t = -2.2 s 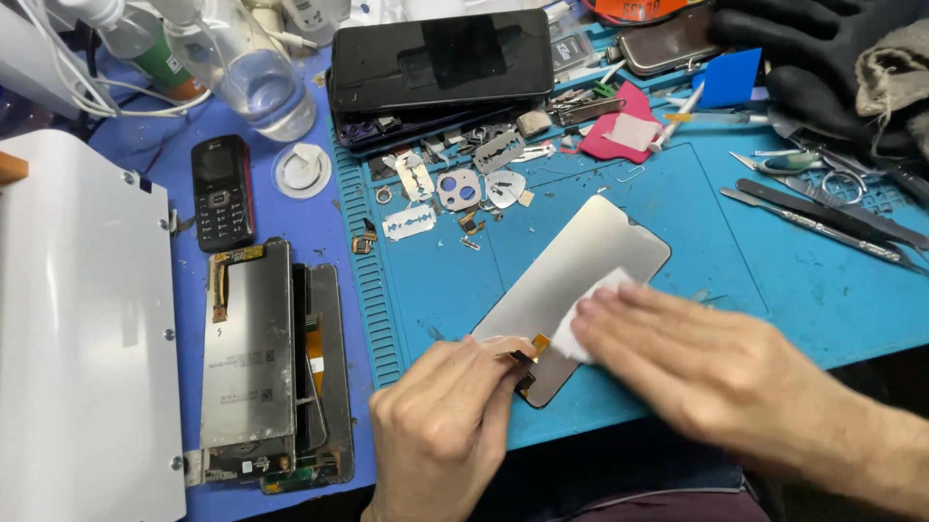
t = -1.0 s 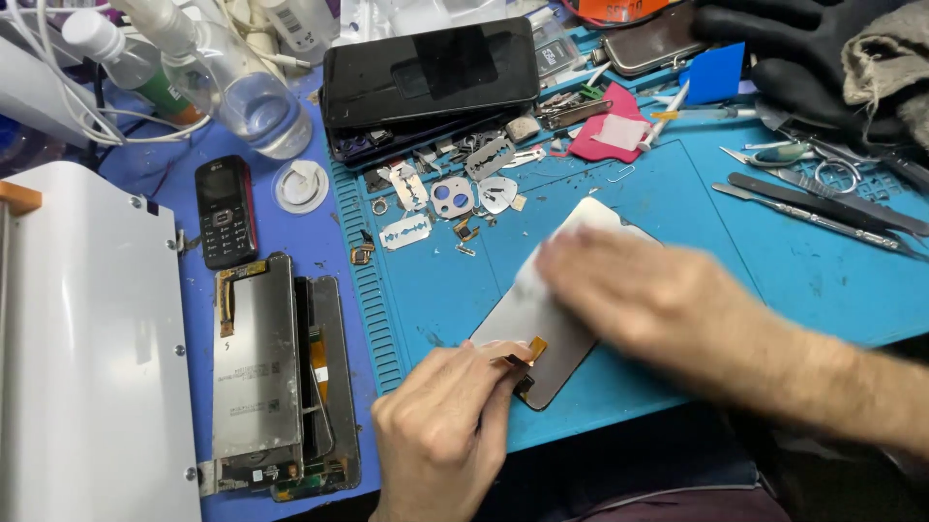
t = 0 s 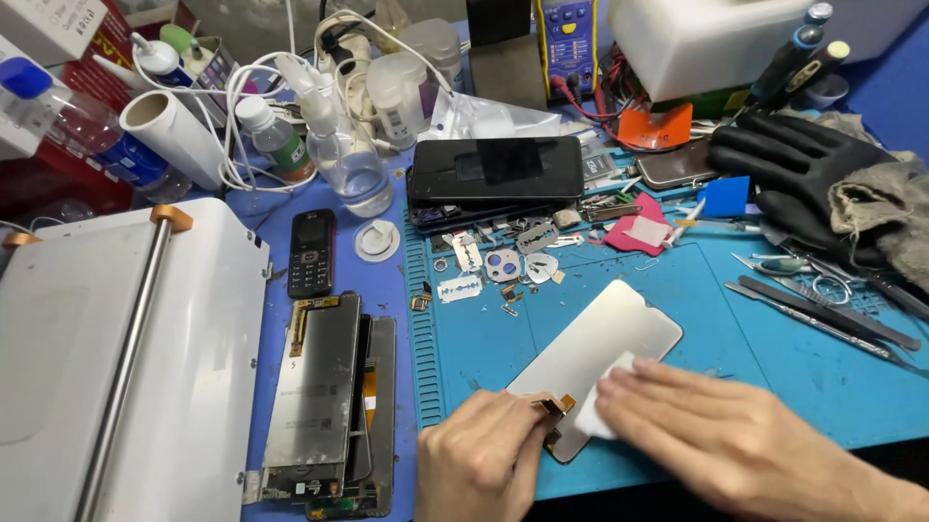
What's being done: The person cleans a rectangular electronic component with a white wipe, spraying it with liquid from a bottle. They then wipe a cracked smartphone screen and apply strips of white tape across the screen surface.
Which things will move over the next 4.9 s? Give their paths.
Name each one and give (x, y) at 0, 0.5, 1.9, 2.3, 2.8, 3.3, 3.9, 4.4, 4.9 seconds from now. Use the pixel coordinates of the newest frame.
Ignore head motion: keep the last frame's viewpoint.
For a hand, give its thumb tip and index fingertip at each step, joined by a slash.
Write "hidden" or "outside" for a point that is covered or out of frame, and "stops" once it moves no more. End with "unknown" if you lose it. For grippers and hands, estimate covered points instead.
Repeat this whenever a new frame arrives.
cracked phone display panel with silver back: (592, 362) (585, 360) (620, 387) (604, 387) (603, 383) (610, 382) (609, 380) (628, 385) (571, 395)
white wipe: (605, 396) (591, 373) (827, 334) (596, 355) (758, 310) (749, 266) stops
left hand: (533, 427)/(552, 411) (533, 427)/(550, 410) (654, 473)/(571, 353) (619, 440)/(574, 355) (638, 438)/(546, 337) (630, 429)/(576, 353) (628, 426)/(580, 344) (638, 432)/(587, 347) (648, 486)/(564, 339)
right hand: (647, 442)/(602, 390) (633, 433)/(582, 387) (871, 345)/(849, 311) (615, 422)/(598, 359) (798, 347)/(768, 293) (839, 159)/(844, 116) (697, 331)/(672, 288) (697, 349)/(685, 340) (702, 419)/(651, 341)

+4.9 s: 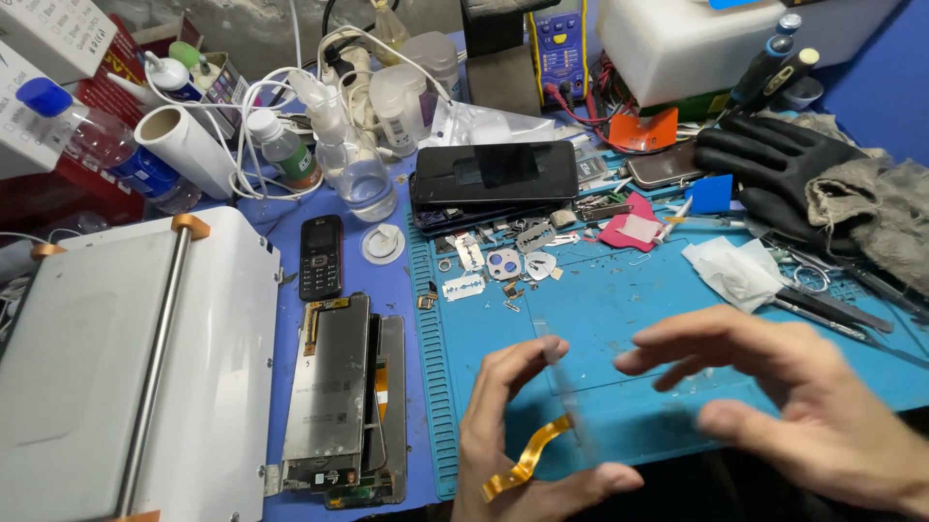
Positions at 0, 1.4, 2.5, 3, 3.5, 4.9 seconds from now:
cracked phone display panel with silver back: (566, 399) (630, 405) (600, 390) (603, 409) (603, 405) (609, 390)
white wipe: (734, 271) (740, 282) (601, 412) (718, 386) (607, 430) (556, 474)
left hand: (641, 481)/(557, 346) (611, 461)/(570, 355) (586, 439)/(589, 425) (583, 477)/(526, 354) (578, 484)/(509, 341) outside/(495, 335)
right hand: (691, 417)/(641, 345) (738, 291)/(755, 223) (616, 456)/(586, 327) (744, 405)/(711, 369) (637, 470)/(590, 430) outside/(535, 475)

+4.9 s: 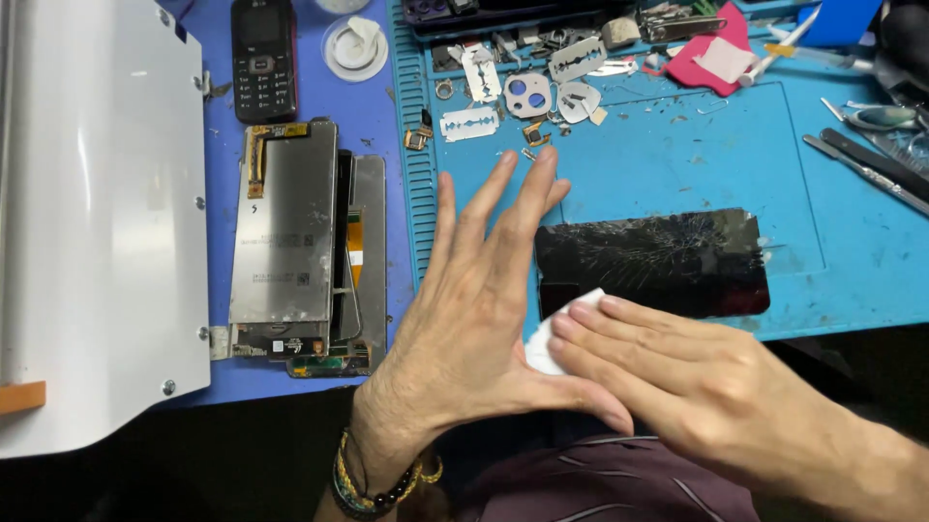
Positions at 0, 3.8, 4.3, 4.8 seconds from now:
white wipe: (560, 334) (823, 200) stops
right hand: (602, 412)/(560, 344) outside unknown

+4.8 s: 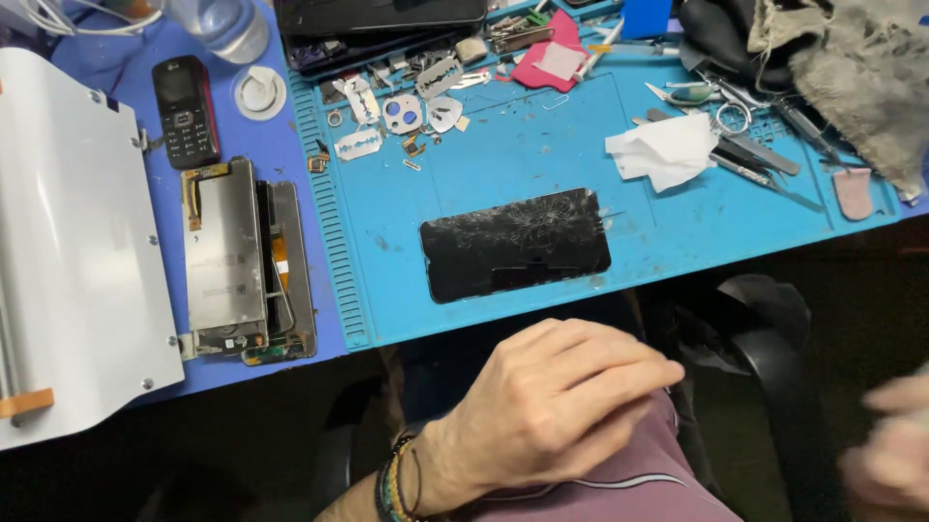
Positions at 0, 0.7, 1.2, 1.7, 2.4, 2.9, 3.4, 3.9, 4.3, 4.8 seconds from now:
roll of white masking tape: hidden (780, 296) (790, 308) (818, 280) (788, 289) (693, 251) (589, 265) (606, 262) (614, 262) (607, 251)
left hand: (641, 408)/(671, 370) (573, 209)/(559, 183) (464, 195)/(464, 193) (553, 260)/(539, 233) (652, 232)/(638, 222) (421, 419)/(403, 434) (563, 326)/(528, 249) (573, 325)/(521, 322) (574, 325)/(549, 291) (581, 330)/(542, 281)

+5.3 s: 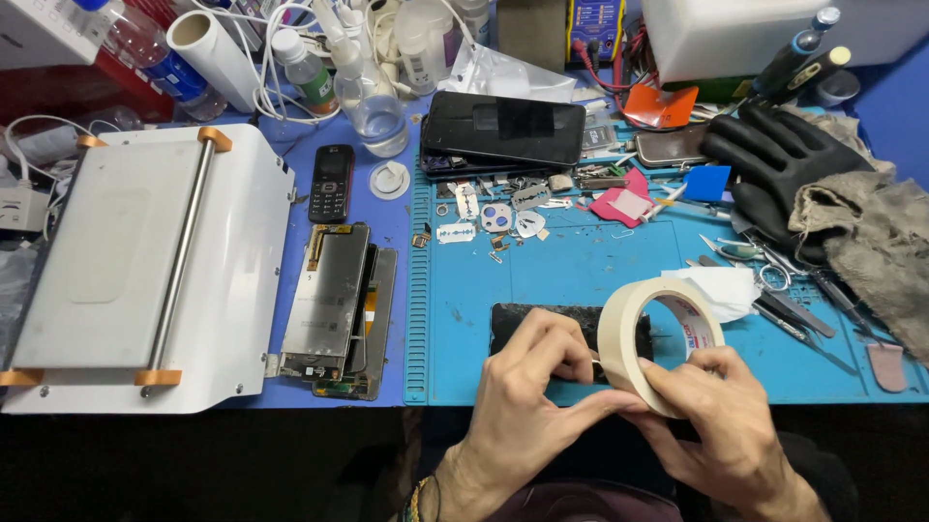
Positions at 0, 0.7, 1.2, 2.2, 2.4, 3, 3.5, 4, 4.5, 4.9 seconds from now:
roll of white masking tape: (660, 347) (738, 320) (719, 324) (697, 338) (650, 353) (632, 382) (667, 399) (682, 342) (697, 335) (689, 345)
left hand: (638, 399)/(580, 384) outside outside (648, 404)/(652, 293) (617, 407)/(611, 347) (557, 393)/(550, 400) (465, 389)/(464, 383) (445, 357)/(444, 360) (453, 316)/(448, 322) (457, 316)/(451, 319)
right hand: (629, 407)/(641, 372) (682, 365)/(742, 336) (671, 382)/(691, 342) (656, 392)/(695, 361) (614, 413)/(644, 383) (603, 423)/(613, 392) (649, 454)/(605, 411) (684, 384)/(596, 359) (687, 356)/(620, 339) (680, 369)/(619, 348)

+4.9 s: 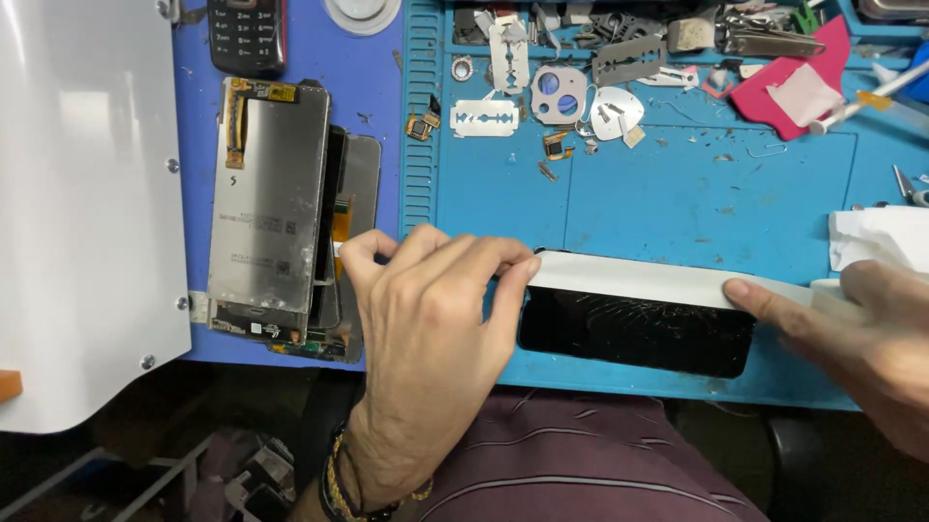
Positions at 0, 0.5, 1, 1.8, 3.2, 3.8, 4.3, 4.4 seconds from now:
roll of white masking tape: (845, 302) (843, 302) (833, 308) (832, 304) hidden outside outside outside
left hand: (533, 259)/(524, 264) (526, 260)/(525, 266) (523, 270)/(521, 275) (528, 265)/(527, 272) (569, 287)/(542, 242) (652, 377)/(598, 277) (847, 484)/(806, 305) (842, 470)/(801, 305)
right hand: (805, 320)/(729, 277) (817, 318)/(741, 270) (799, 325)/(726, 276) (804, 317)/(727, 275) (861, 340)/(796, 276) (847, 330)/(818, 281) (852, 323)/(838, 284) (836, 327)/(832, 281)

